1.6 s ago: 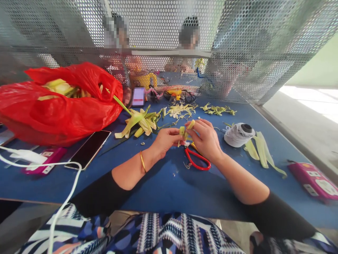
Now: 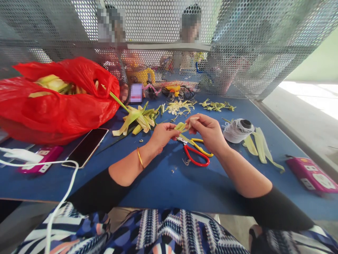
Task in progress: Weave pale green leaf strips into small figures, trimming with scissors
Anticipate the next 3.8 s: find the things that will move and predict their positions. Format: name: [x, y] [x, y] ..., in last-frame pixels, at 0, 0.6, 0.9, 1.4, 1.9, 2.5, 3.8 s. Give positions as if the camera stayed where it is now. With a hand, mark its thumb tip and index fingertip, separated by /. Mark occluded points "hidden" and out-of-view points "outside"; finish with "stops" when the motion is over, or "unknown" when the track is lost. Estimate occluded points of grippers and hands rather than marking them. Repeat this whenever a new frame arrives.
pale green woven leaf strip: [181, 128] [182, 130] [182, 131] [181, 131] [181, 130] [186, 141] [184, 134]
left hand: [182, 133]/[180, 131] [184, 134]/[179, 129] [185, 136]/[180, 131] [181, 137]/[180, 132] [183, 137]/[180, 133] [187, 147]/[187, 147] [190, 137]/[188, 143]
right hand: [188, 120]/[188, 125] [183, 132]/[187, 135] [184, 134]/[185, 137] [180, 131]/[184, 136] [183, 129]/[186, 126] [186, 132]/[187, 134] [184, 123]/[190, 128]

